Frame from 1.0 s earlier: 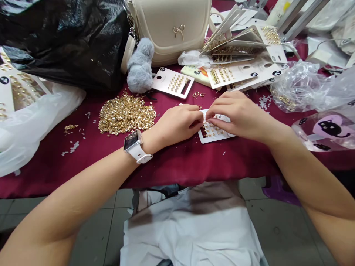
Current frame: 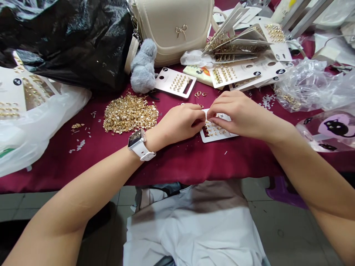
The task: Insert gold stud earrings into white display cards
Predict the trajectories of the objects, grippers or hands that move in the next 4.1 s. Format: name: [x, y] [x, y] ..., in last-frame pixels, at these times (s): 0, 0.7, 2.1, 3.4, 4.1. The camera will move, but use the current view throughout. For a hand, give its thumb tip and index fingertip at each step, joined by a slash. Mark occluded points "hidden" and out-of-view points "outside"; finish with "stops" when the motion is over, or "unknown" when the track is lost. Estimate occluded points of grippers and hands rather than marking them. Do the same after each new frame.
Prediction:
right hand: [209, 117]/[208, 121] [208, 119]/[208, 123] [209, 118]/[208, 123] [258, 107]/[256, 108] [257, 103]/[256, 106]

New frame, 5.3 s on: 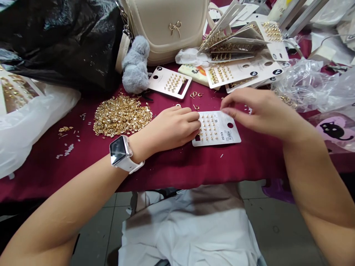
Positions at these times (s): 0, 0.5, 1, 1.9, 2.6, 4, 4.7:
right hand: [224, 109]/[220, 111] [207, 123]/[202, 125] [206, 124]/[201, 126] [205, 127]/[202, 129] stops

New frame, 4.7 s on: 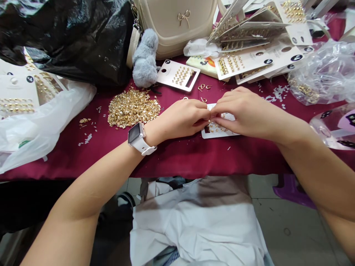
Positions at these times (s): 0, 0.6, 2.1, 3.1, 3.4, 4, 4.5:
right hand: [213, 118]/[211, 123] [270, 94]/[260, 95] [217, 118]/[212, 122] [214, 120]/[214, 128] [216, 120]/[214, 125] [216, 119]/[218, 125] [216, 119]/[217, 124]

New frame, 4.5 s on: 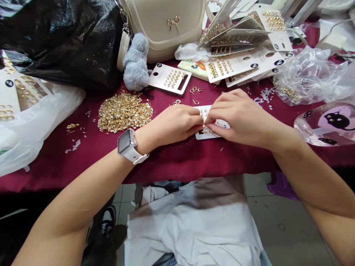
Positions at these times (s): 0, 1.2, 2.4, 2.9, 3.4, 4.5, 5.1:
right hand: [208, 121]/[209, 126] [208, 121]/[206, 126] [252, 97]/[241, 96] [249, 96]/[244, 99] [250, 97]/[247, 101] [214, 120]/[216, 121] [213, 119]/[215, 120]

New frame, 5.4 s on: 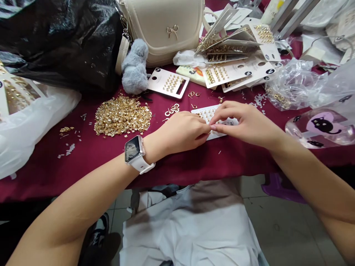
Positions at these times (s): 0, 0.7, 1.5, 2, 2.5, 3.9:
left hand: [205, 133]/[200, 137] [203, 135]/[197, 143] stops

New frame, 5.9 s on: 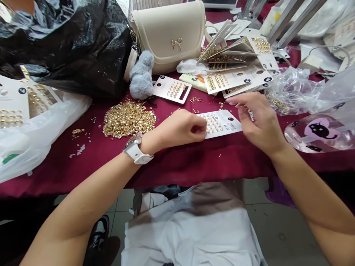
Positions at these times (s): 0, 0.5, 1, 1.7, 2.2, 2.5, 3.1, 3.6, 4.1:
white display card full of gold earrings: [219, 123] [217, 110] [233, 75] [253, 31] stops
white slotted display card with gold earrings: [171, 89] [171, 89] [175, 89] [177, 83] [177, 86] [184, 69] [188, 91] [187, 93] [188, 98]
left hand: [200, 133]/[197, 138] [197, 106]/[193, 116] [173, 105]/[179, 93] [170, 93]/[176, 86] [164, 70]/[166, 82] [177, 82]/[174, 76] [184, 92]/[186, 84] [186, 92]/[187, 91] [188, 96]/[189, 97]
right hand: [236, 113]/[221, 108] [231, 116]/[232, 108] unknown

